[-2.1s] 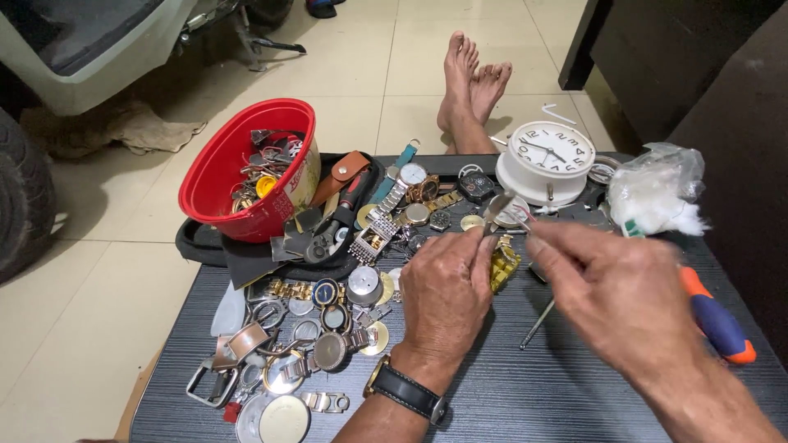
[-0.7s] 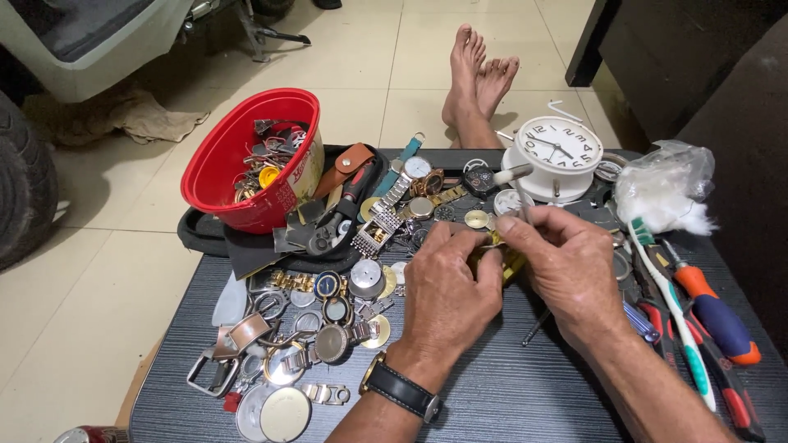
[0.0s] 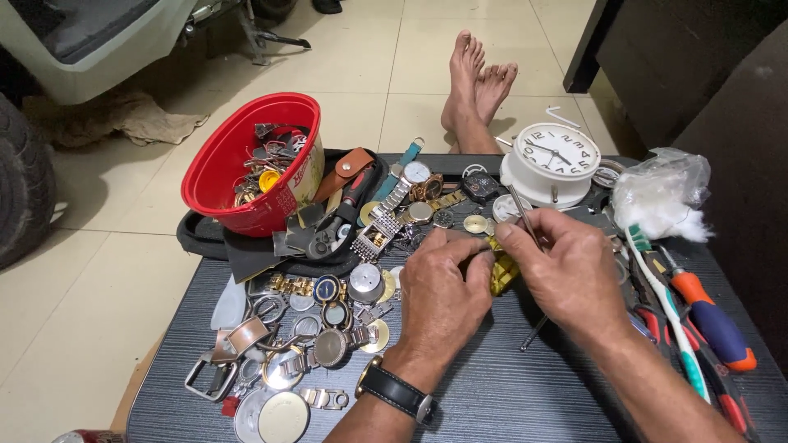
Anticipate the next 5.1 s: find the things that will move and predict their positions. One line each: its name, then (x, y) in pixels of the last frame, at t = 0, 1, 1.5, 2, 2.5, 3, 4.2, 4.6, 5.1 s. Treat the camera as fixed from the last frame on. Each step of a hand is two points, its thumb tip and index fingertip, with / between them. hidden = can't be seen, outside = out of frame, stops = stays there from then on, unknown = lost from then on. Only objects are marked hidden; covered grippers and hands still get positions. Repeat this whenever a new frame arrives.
small metal hammer: (532, 230) (575, 207) (562, 216) (555, 231) (546, 242) hidden (556, 229) (515, 228) (552, 222)
left hand: (482, 259)/(488, 250) (492, 254)/(492, 253) (489, 259)/(488, 262) (490, 262)/(489, 262) (500, 254)/(498, 245) (495, 253)/(495, 247) (494, 256)/(495, 250) (486, 261)/(489, 248) (494, 265)/(496, 248)
right hand: (505, 233)/(505, 240) (580, 228)/(577, 218) (571, 234)/(566, 236) (565, 249)/(564, 240) (554, 263)/(549, 260) (584, 242)/(576, 223) (555, 250)/(550, 255) (496, 246)/(498, 245) (510, 223)/(519, 244)

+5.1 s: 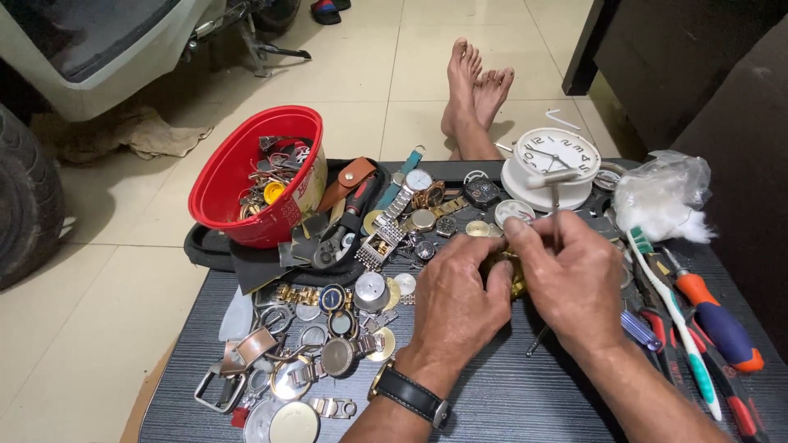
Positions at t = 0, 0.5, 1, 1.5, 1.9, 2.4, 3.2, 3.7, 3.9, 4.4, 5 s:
small metal hammer: (557, 224) (579, 232) (568, 237) (561, 249) (571, 246) (566, 251) (567, 250) (569, 251) (558, 251) (559, 253) (556, 259)
yellow watch band holder block: (511, 276) (524, 287) (515, 316) stops
gold and silver link watch band: hidden (522, 261) (527, 274) (521, 274) (517, 272) (516, 261) (510, 259) (514, 282) (510, 284) stops
left hand: (500, 268)/(501, 251) (503, 260)/(507, 252) (501, 256)/(505, 259) (491, 252)/(494, 278) (490, 251)/(493, 281) (483, 250)/(496, 276) (486, 253)/(498, 269) (500, 256)/(500, 279) (492, 252)/(493, 280) (496, 250)/(496, 277) (491, 247)/(493, 274)
right hand: (515, 226)/(524, 246) (537, 215)/(538, 238) (543, 216)/(531, 234) (536, 231)/(525, 231) (530, 221)/(533, 239) (536, 229)/(529, 235) (531, 236)/(529, 228) (527, 243)/(534, 231) (530, 248)/(528, 230) (528, 236)/(526, 238) (524, 246)/(518, 235)

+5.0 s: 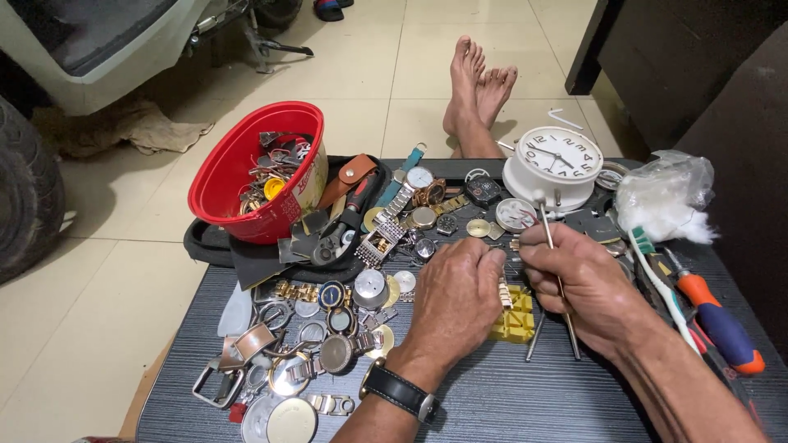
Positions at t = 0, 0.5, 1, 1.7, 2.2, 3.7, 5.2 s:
small metal hammer: (555, 261) (553, 269) (553, 271) (568, 271) (541, 276) (531, 339) (531, 339)
gold and silver link watch band: (505, 288) (503, 288) (505, 290) (498, 272) (493, 261) (484, 267) (499, 268)
left hand: (490, 249)/(492, 275) (487, 248)/(492, 275) (486, 247)/(492, 276) (478, 243)/(486, 268) (474, 240)/(487, 264) (472, 242)/(475, 266) (488, 252)/(486, 275)
right hand: (524, 247)/(517, 237) (521, 248)/(511, 241) (519, 252)/(509, 242) (526, 252)/(531, 239) (506, 253)/(498, 253) (584, 297)/(590, 291) (515, 262)/(505, 251)

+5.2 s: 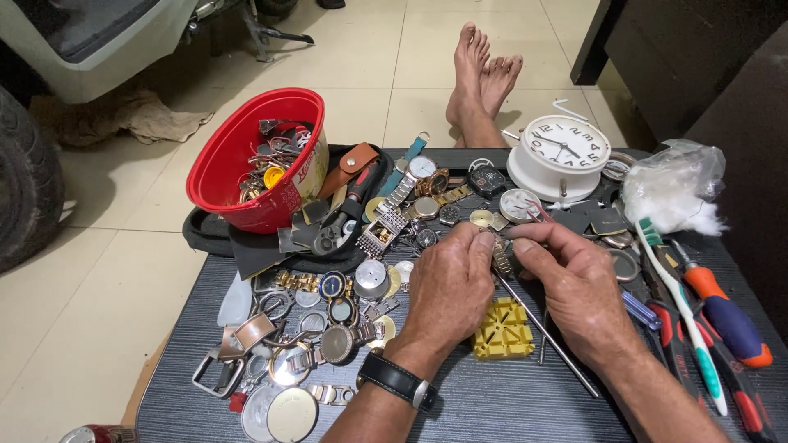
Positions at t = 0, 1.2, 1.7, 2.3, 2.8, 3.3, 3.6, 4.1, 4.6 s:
yellow watch band holder block: (504, 330) (504, 330) (504, 330) (504, 330) (504, 330) (504, 330) (504, 330) (493, 321) (493, 317)
gold and silver link watch band: (500, 257) (505, 258) (499, 236) (526, 232) (522, 234) (521, 236) (521, 235) hidden hidden
short steel pin punch: hidden (536, 237) (531, 237) (563, 233) (560, 236) (558, 237) (561, 236) (510, 251) (505, 257)
left hand: (489, 240)/(487, 264) (496, 245)/(494, 266) (490, 249)/(490, 261) (489, 250)/(487, 257) (482, 253)/(482, 260) (466, 261)/(474, 256) (491, 283)/(487, 258) (528, 360)/(486, 274) (524, 355)/(483, 278)
right hand: (517, 251)/(506, 239) (521, 248)/(522, 224) (507, 257)/(524, 219) (536, 245)/(562, 216) (534, 247)/(558, 223) (532, 247)/(555, 223) (535, 248)/(561, 220) (505, 269)/(506, 241) (498, 278)/(500, 268)

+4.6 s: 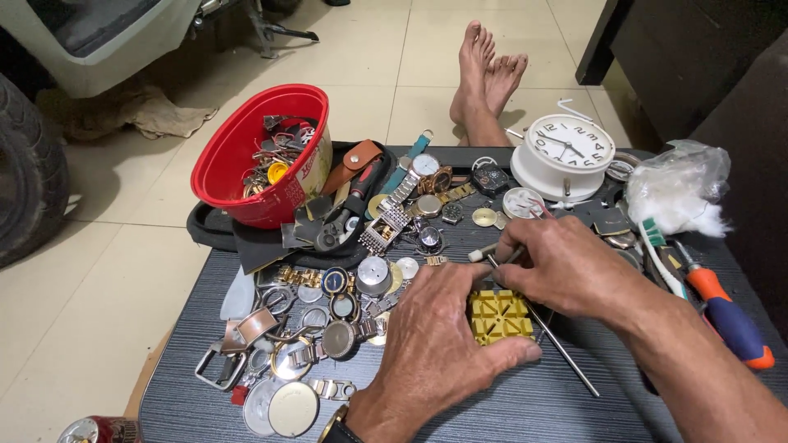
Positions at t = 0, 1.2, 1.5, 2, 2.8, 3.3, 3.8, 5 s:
yellow watch band holder block: (500, 316) (490, 273) (498, 279) (512, 289) (507, 284) (509, 284) stops
gold and silver link watch band: hidden (500, 246) (507, 256) (520, 272) (505, 259) (508, 257) (519, 249) (523, 243)
left hand: (531, 355)/(490, 277) (510, 289)/(493, 235) (494, 284)/(502, 242) (493, 266)/(492, 272) (485, 260)/(490, 265) (487, 259)/(490, 260) (493, 270)/(496, 265) (488, 270)/(493, 268)
right hand: (504, 277)/(506, 266) (512, 266)/(502, 244) (504, 274)/(500, 259) (518, 237)/(526, 230) (518, 273)/(521, 276) (526, 268)/(525, 272) (544, 250)/(552, 234) (536, 248)/(541, 228)

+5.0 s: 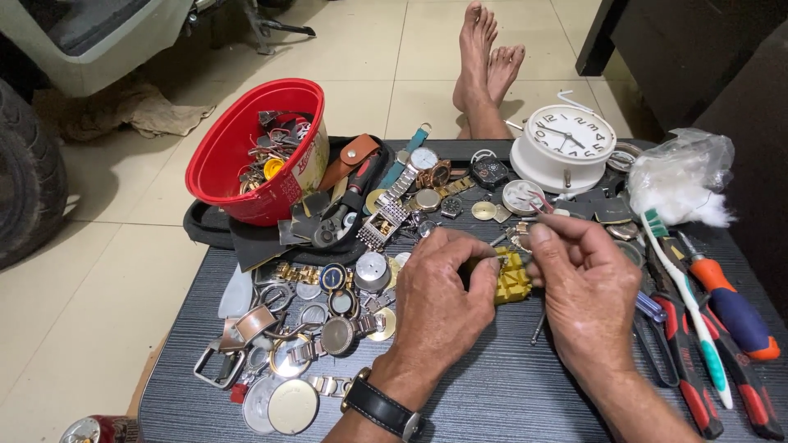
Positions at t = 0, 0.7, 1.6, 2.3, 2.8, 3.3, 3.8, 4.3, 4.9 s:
yellow watch band holder block: (510, 276) (505, 283) (491, 279) (491, 275) (490, 274) (491, 274) (490, 273) (502, 273) (496, 270)
left hand: (486, 266)/(491, 264) (487, 264)/(489, 273) (499, 298)/(483, 244) (487, 302)/(485, 241) (486, 298)/(485, 246) (487, 298)/(487, 250) (485, 300)/(487, 262) (485, 263)/(483, 269) (480, 263)/(484, 260)
right hand: (534, 242)/(539, 222) (518, 278)/(522, 248) (513, 278)/(499, 266) (523, 264)/(526, 256) (530, 277)/(524, 273) (530, 280)/(525, 271) (527, 285)/(513, 272) (529, 277)/(528, 260) (534, 253)/(538, 229)

